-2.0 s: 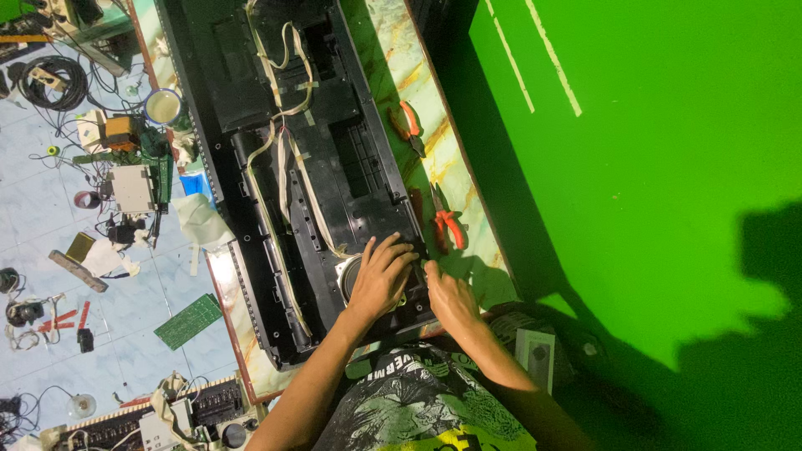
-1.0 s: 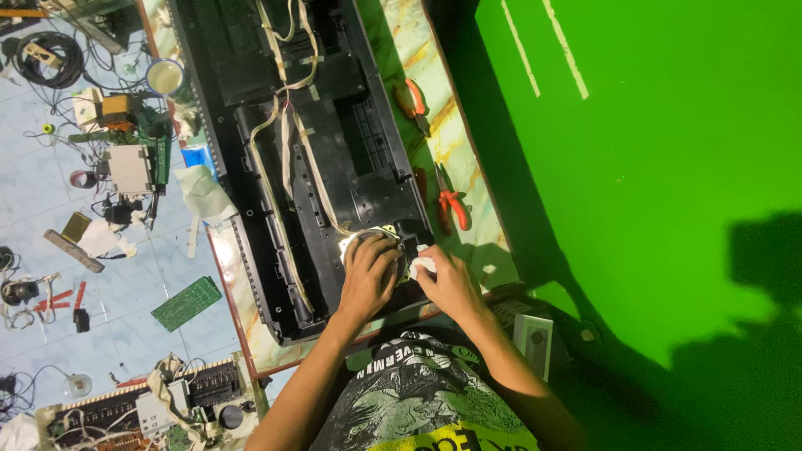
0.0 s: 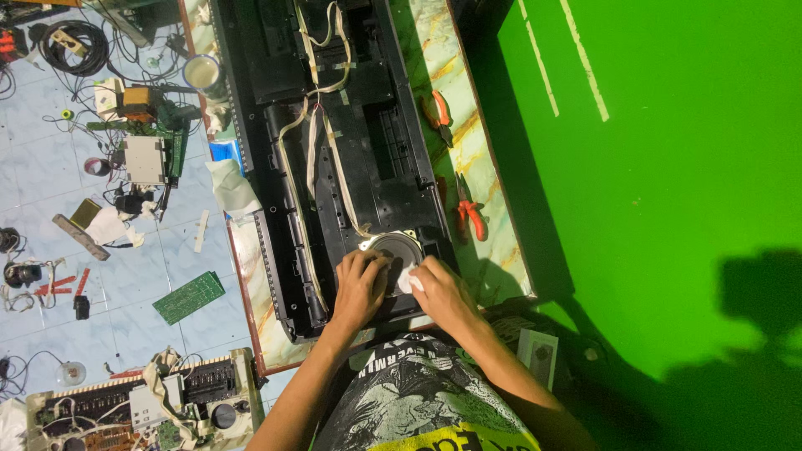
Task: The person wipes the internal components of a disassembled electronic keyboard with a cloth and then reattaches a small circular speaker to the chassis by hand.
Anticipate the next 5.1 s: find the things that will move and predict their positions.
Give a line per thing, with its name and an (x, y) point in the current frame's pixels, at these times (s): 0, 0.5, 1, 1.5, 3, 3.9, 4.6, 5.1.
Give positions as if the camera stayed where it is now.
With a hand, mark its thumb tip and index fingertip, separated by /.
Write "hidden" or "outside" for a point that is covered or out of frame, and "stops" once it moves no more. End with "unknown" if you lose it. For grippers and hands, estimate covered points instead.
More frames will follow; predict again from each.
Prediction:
small white wiping cloth: (409, 279) (409, 281) (405, 287) (401, 300) (405, 290) (411, 321) (416, 300) (419, 293)
left hand: (384, 275)/(386, 259) (392, 292)/(392, 275) (391, 298)/(389, 281) (385, 299)/(389, 282) (392, 304)/(390, 289) (393, 307)/(393, 293) (399, 310)/(398, 294) (401, 305)/(401, 293)
right hand: (412, 286)/(413, 276) (414, 291)/(418, 283) (408, 297)/(411, 288) (401, 313)/(401, 303) (413, 297)/(412, 290) (408, 323)/(407, 318) (421, 310)/(423, 304) (427, 304)/(429, 297)

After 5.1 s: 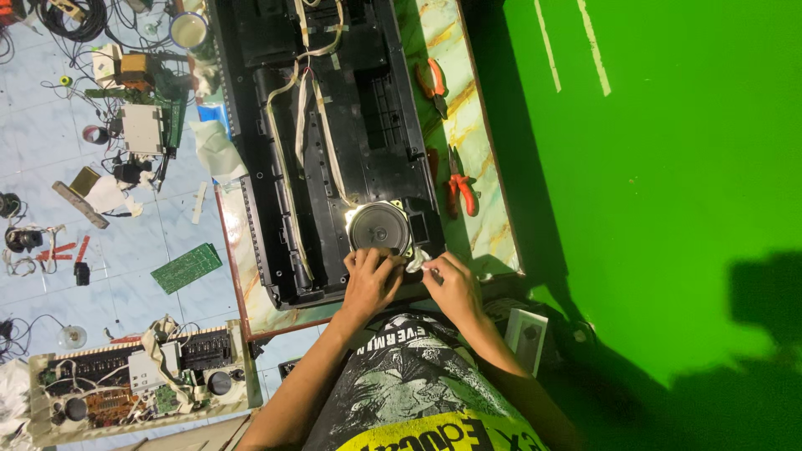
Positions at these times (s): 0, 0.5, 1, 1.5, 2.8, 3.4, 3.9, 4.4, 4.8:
small white wiping cloth: (419, 262) (415, 264) (425, 264) (426, 265) (405, 273) (375, 269) (406, 274) (383, 272) (381, 272)
left hand: (400, 272)/(401, 260) (403, 279)/(403, 265) (406, 278)/(406, 264) (406, 279)/(411, 265) (375, 287)/(375, 273) stops
right hand: (426, 273)/(429, 267) (419, 275)/(421, 275) (427, 272)/(433, 264) (433, 275)/(432, 273) (403, 283)/(408, 278) (380, 283)/(378, 277) (410, 283)/(410, 277) (388, 287)/(384, 278) (383, 287)/(380, 279)

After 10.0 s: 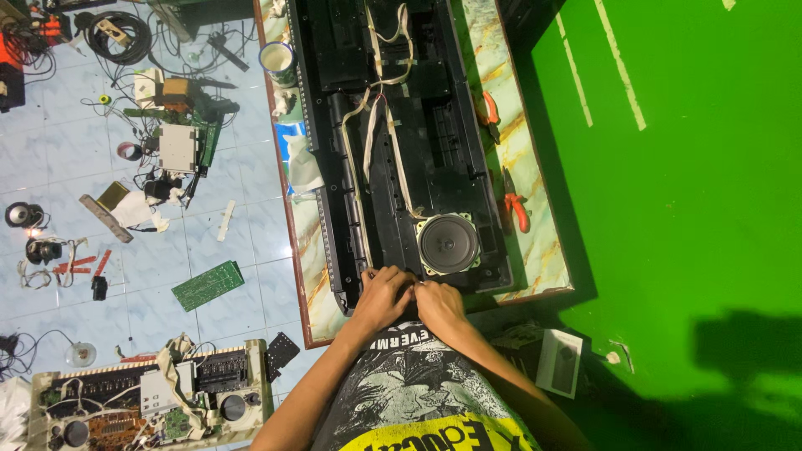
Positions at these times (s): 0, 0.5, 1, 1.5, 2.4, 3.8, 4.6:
left hand: (410, 291)/(412, 280) (411, 291)/(413, 280) (410, 290)/(413, 281) (414, 291)/(416, 283) (415, 300)/(418, 288) (396, 281)/(395, 273) (387, 268)/(386, 260)
right hand: (424, 295)/(422, 295) (425, 295)/(428, 298) (426, 296)/(427, 296) (431, 298)/(431, 296) (430, 302)/(430, 302) (404, 281)/(406, 277) (406, 283)/(400, 272)

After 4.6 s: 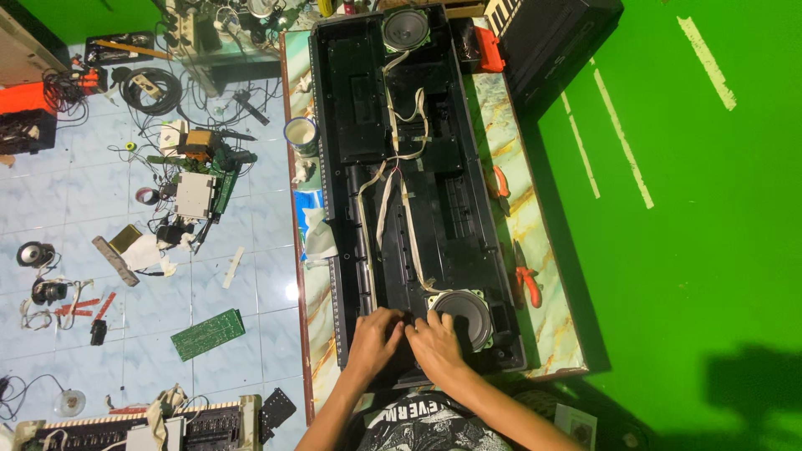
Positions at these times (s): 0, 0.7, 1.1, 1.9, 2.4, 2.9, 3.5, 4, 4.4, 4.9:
small white wiping cloth: hidden hidden hidden hidden hidden hidden hidden (417, 301) (436, 287) (424, 292)
left hand: (401, 325)/(400, 317) (402, 319)/(399, 307) (401, 316)/(398, 306) (396, 311)/(398, 302) (400, 309)/(402, 299) (400, 302)/(403, 291) (401, 300)/(402, 292) (403, 296)/(404, 288) (409, 294)/(409, 286) (414, 294)/(414, 285)
right hand: (418, 339)/(413, 329) (421, 336)/(414, 325) (414, 306)/(412, 301) (416, 305)/(413, 301) (424, 330)/(422, 324) (415, 301)/(411, 296) (422, 322)/(415, 314) (424, 303)/(422, 297) (446, 289)/(446, 283) (430, 299)/(433, 291)

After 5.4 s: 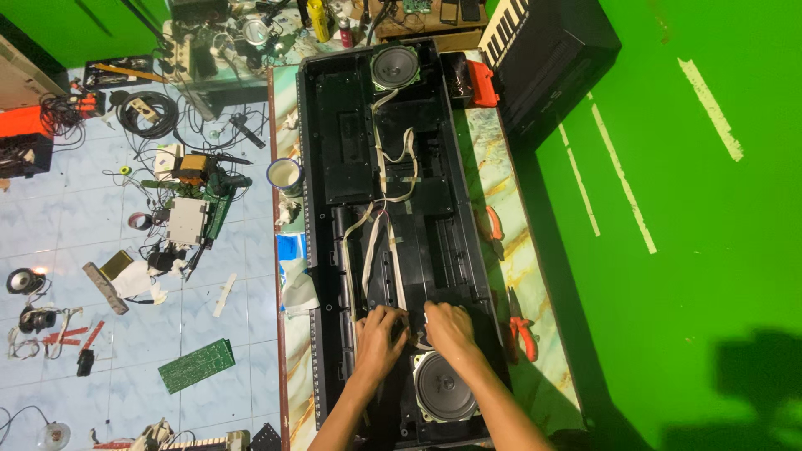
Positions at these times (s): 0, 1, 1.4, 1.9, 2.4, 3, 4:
small white wiping cloth: (426, 318) (419, 314) (453, 294) (436, 295) (446, 291) (458, 287) (458, 289)
left hand: (407, 331)/(405, 314) (408, 326)/(407, 315) (418, 314)/(416, 300) (429, 301)/(428, 289) (431, 300)/(428, 288) (433, 296)/(432, 285) (446, 299)/(448, 289)
right hand: (427, 322)/(431, 315) (419, 314)/(423, 308) (457, 300)/(460, 291) (440, 295)/(440, 287) (445, 296)/(443, 288) (463, 296)/(468, 291) (467, 299)/(465, 285)

